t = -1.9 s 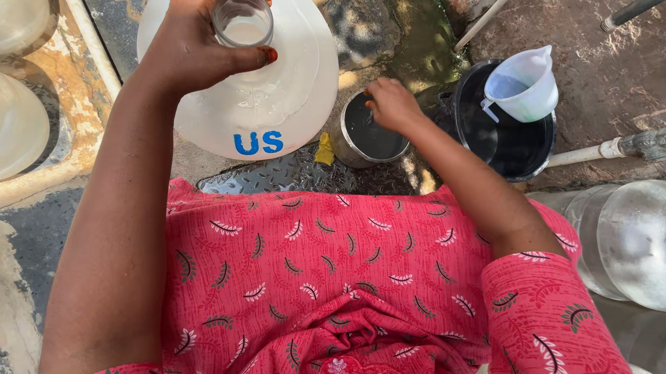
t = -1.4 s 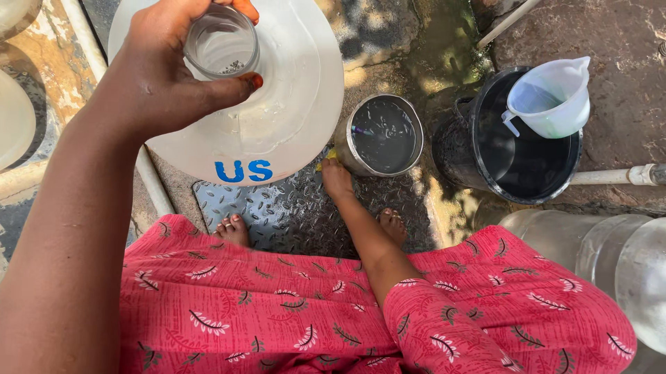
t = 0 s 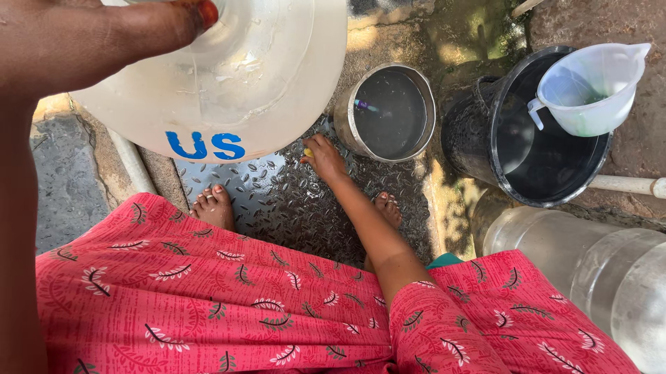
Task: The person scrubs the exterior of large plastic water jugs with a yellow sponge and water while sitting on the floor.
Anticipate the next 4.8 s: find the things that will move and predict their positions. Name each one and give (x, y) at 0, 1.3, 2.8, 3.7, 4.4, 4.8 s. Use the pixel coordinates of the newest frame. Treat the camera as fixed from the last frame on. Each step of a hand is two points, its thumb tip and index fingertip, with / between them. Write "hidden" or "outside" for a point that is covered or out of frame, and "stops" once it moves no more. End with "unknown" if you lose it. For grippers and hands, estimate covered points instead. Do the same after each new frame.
clear water jug with blue US lettering: (213, 57) (241, 69) (162, 184) (127, 121) (120, 112) (127, 91)
yellow sponge: (308, 153) (411, 138) (68, 258) (279, 94) (275, 75) (204, 73)
left hand: (207, 17)/(204, 0) (261, 28)/outside (95, 114)/(73, 103) outside outside outside
right hand: (307, 156)/(305, 142) (398, 125)/(407, 115) (192, 94)/(172, 17) (307, 73)/(309, 46) (294, 64)/(286, 52) (246, 84)/(244, 46)

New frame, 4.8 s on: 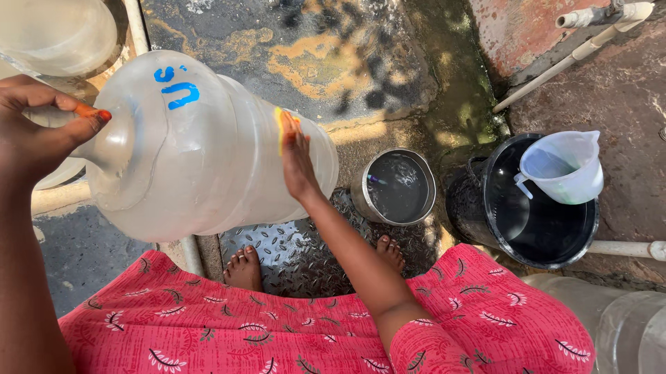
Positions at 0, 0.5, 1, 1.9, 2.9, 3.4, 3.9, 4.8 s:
clear water jug with blue US lettering: (204, 149) (201, 155) (199, 156) (205, 154) (224, 184) (211, 155) (197, 144) (176, 156)
yellow sponge: (282, 127) (340, 164) (284, 127) (261, 149) (210, 106) (282, 136) (244, 143) (275, 146)
left hand: (101, 124)/(73, 123) (89, 133)/(66, 133) (87, 122)/(61, 128) (123, 115)/(80, 105) (180, 115)/(150, 103) (128, 116)/(100, 109) (86, 124)/(65, 117) (64, 152)/(49, 148)
right hand: (293, 143)/(289, 119) (359, 153)/(332, 152) (295, 152)/(293, 115) (251, 205)/(265, 137) (185, 165)/(214, 92) (289, 170)/(295, 123) (255, 204)/(259, 148) (265, 186)/(277, 147)

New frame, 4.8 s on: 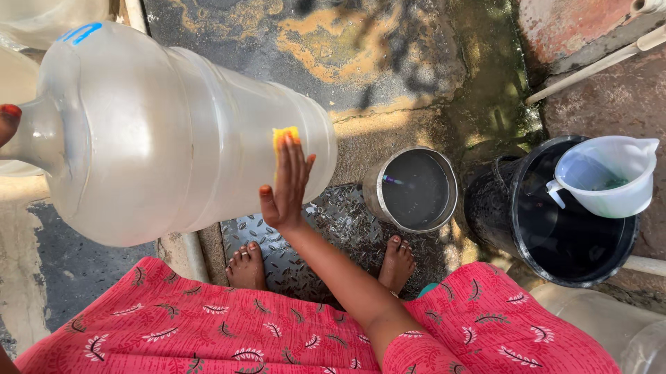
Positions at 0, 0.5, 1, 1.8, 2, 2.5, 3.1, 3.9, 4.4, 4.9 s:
clear water jug with blue US lettering: (177, 138) (175, 133) (189, 139) (196, 165) (203, 152) (205, 152) (199, 136) (185, 142) (179, 135) (196, 142)
yellow sponge: (285, 137) (335, 155) (219, 151) (232, 98) (235, 216) (172, 194) (264, 194) (226, 127) (333, 178) (284, 129)
left hand: (50, 131)/(34, 126) (41, 159)/(27, 156) (43, 100)/(4, 95) (78, 124)/(25, 112) (83, 97)/(36, 87) (106, 85)/(64, 73) (79, 85)/(37, 79) (51, 96)/outside (32, 110)/(18, 81) (48, 111)/(26, 97)
right hand: (272, 185)/(288, 138) (363, 132)/(321, 133) (226, 209)/(245, 144) (233, 142)/(244, 82) (199, 284)/(251, 202) (170, 267)/(172, 167) (233, 260)/(271, 169) (246, 180)/(254, 119) (363, 149)/(324, 153) (277, 165)/(291, 124)

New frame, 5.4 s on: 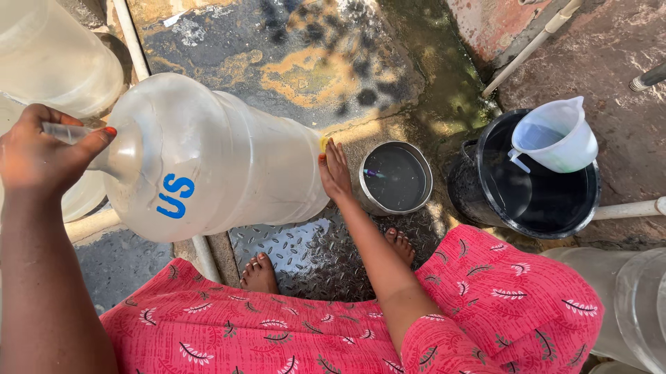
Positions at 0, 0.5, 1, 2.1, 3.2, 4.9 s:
clear water jug with blue US lettering: (211, 159) (211, 152) (221, 153) (216, 169) (203, 158) (180, 166)
yellow sponge: (325, 145) (246, 195) (240, 117) (224, 133) (242, 161) (277, 137)
left hand: (109, 139)/(69, 135) (95, 119)/(68, 126) (118, 111)/(82, 113) (171, 130)/(132, 116) (87, 132)/(71, 134) (61, 146)/(56, 141)
right hand: (318, 154)/(327, 137) (231, 240)/(239, 187) (246, 153)/(245, 110) (213, 195)/(214, 131) (235, 213)/(249, 166) (267, 164)/(282, 134)

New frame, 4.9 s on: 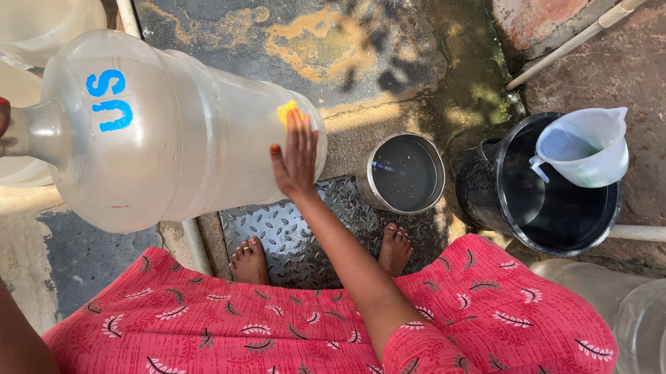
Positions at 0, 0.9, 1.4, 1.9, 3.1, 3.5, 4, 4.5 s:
clear water jug with blue US lettering: (173, 132) (196, 127) (212, 138) (217, 142) (187, 160) (167, 152) stops
yellow sponge: (286, 113) (238, 121) (282, 105) (265, 117) (183, 154) (302, 122) (301, 121) (308, 126)
left hand: (30, 98)/(24, 90) (51, 88)/(31, 84) (122, 130)/(54, 113) (133, 102)/(70, 84) (44, 100)/(35, 107) (4, 126)/outside outside (8, 117)/outside
right hand: (273, 145)/(292, 110) (260, 186)/(250, 124) (291, 141)/(292, 101) (261, 186)/(278, 103) (175, 241)/(186, 159) (311, 133)/(312, 116) (298, 130)/(302, 111) (345, 130)/(306, 137)

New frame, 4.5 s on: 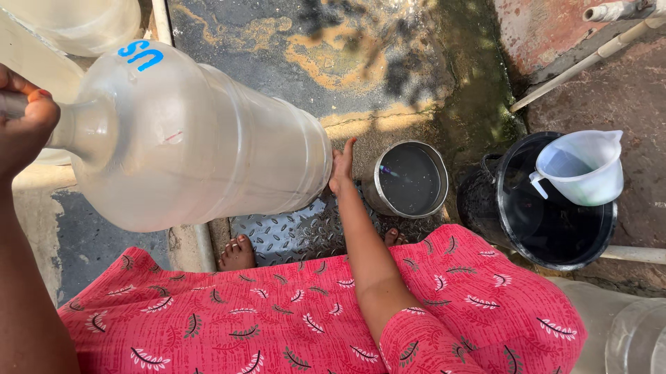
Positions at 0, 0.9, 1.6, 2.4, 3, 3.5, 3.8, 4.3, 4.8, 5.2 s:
clear water jug with blue US lettering: (191, 140) (187, 126) (180, 137) (180, 130) (179, 124) (179, 118) (184, 118) (183, 125) (186, 125) (186, 135)
yellow sponge: (322, 129) (330, 139) (317, 124) (317, 156) (318, 162) (409, 180) (332, 118) (292, 115) (230, 126) (231, 67)
left hand: (50, 90)/(39, 94) (46, 91)/(45, 74) (63, 105)/(57, 93) (47, 92)/(46, 87) unknown
right hand: (356, 138)/(317, 142) (345, 138)/(328, 131) (324, 130)/(319, 120) (303, 181)/(322, 153) (319, 165)/(323, 153) (408, 176)/(415, 172) (339, 120)/(347, 111) (285, 134)/(298, 109) (233, 147)/(235, 108) (246, 82)/(231, 61)

